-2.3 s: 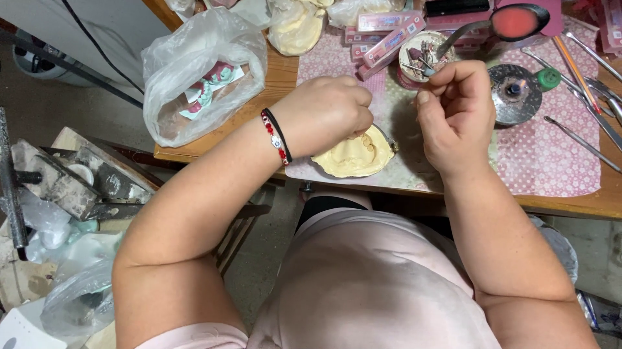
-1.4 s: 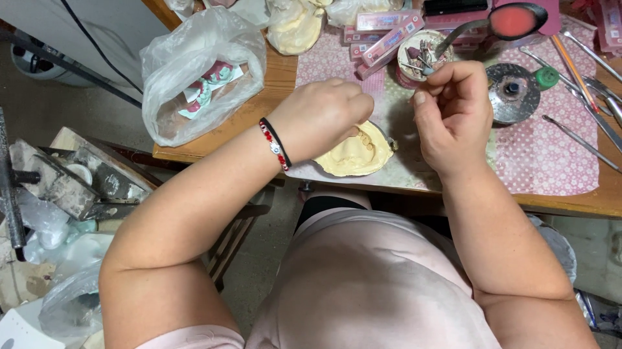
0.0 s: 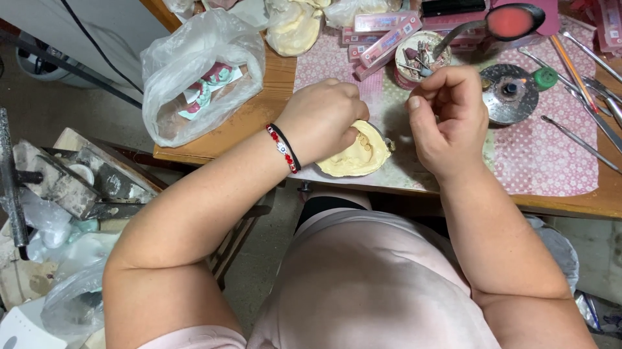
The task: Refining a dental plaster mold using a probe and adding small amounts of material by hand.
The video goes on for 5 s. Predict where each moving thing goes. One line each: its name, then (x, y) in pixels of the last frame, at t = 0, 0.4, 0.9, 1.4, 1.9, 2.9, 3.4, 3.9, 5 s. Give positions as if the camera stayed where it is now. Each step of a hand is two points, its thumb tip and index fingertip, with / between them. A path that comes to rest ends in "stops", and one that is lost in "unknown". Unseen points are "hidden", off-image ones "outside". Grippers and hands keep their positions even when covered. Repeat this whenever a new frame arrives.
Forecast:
yellow dental plaster mold in metal flask: (354, 151) (354, 151) (354, 151) (319, 164) (260, 198) (362, 139) (442, 124) (450, 120) (445, 115)
double-ended metal dental probe: hidden hidden hidden hidden hidden hidden hidden (613, 121) (580, 118)
left hand: (352, 129)/(365, 118) (345, 127)/(360, 113) (278, 189)/(281, 171) (337, 213)/(285, 162) (294, 220)/(236, 180) (367, 194)/(338, 94) (422, 172)/(450, 84) (432, 161)/(469, 72) (417, 153)/(464, 74)
right hand: (418, 97)/(429, 87) (412, 101)/(417, 89) (380, 169)/(382, 157) (330, 177)/(330, 134) (314, 215)/(308, 165) (614, 117)/outside outside (606, 112)/(612, 92) (618, 120)/(583, 114)

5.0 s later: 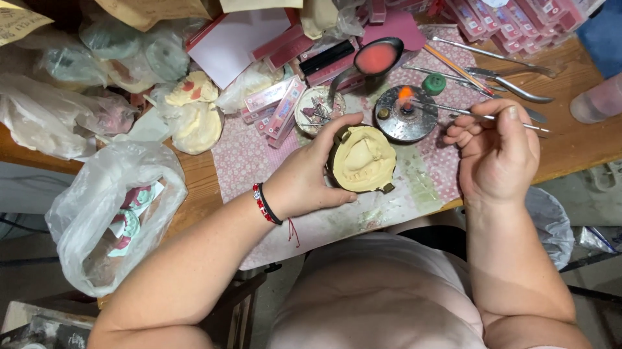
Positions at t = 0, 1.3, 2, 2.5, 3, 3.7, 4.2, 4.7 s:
double-ended metal dental probe: (478, 115) (481, 115) (482, 116) (513, 123) (401, 168) (410, 171) (482, 181) (375, 199)
left hand: (355, 202)/(360, 118) (347, 196)/(359, 117) (345, 198)/(361, 117) (345, 197)/(362, 119) (347, 196)/(362, 123) (344, 199)/(360, 125) stops
right hand: (508, 109)/(480, 110) (503, 108)/(479, 110) (506, 108)/(480, 111) (520, 141)/(502, 130) (369, 217)/(390, 210) (378, 201)/(385, 199) (443, 218)/(460, 217) (373, 255)/(373, 233)

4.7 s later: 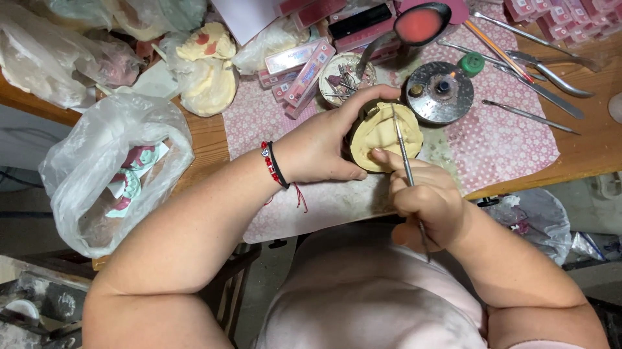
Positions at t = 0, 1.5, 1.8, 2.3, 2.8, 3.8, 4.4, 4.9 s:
yellow dental plaster mold in metal flask: (385, 136) (388, 134) (388, 133) (392, 132) (400, 177) (392, 137) stops
double-ended metal dental probe: (409, 176) (527, 109) (529, 111) (526, 110) (526, 111) (528, 111) stops
left hand: (364, 176)/(396, 94) (370, 177)/(394, 91) (370, 175)/(394, 89) (374, 177)/(395, 87) (369, 216)/(413, 113) (373, 179)/(393, 96) (370, 177)/(398, 93) (371, 177)/(397, 93)
right hand: (402, 236)/(400, 213) (533, 105)/(519, 102) (540, 100)/(520, 103) (536, 101)/(524, 101) (538, 102)/(525, 103) (541, 101)/(527, 103) (565, 91)/(527, 99) (549, 96)/(527, 100)

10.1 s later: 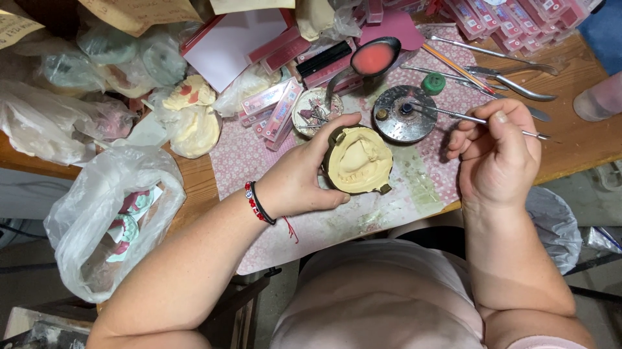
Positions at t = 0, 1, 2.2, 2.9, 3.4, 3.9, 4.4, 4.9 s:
double-ended metal dental probe: (483, 121) (483, 121) (440, 203) (409, 201) (409, 203) (407, 200) (418, 172) (425, 184)
right hand: (492, 116)/(483, 117) (493, 117)/(483, 115) (445, 204)/(432, 200) (395, 196)/(397, 198) (389, 195)/(383, 191) (397, 195)/(382, 189) (402, 166)/(389, 167) (416, 176)/(404, 180)

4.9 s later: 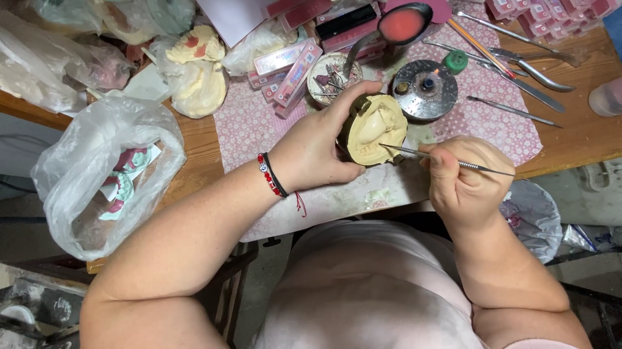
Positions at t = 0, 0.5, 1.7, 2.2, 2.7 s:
yellow dental plaster mold in metal flask: (375, 130) (375, 136) (373, 130) (341, 150) (322, 153)
double-ended metal dental probe: (447, 160) (454, 173) (499, 163) (551, 56) (529, 55)
left hand: (358, 171)/(378, 89) (355, 171)/(385, 94) (359, 174)/(377, 87) (345, 195)/(317, 117) (328, 194)/(284, 140)
right hand: (441, 150)/(423, 156) (456, 174)/(422, 162) (516, 188)/(483, 173) (567, 55)/(584, 46) (559, 73)/(541, 51)

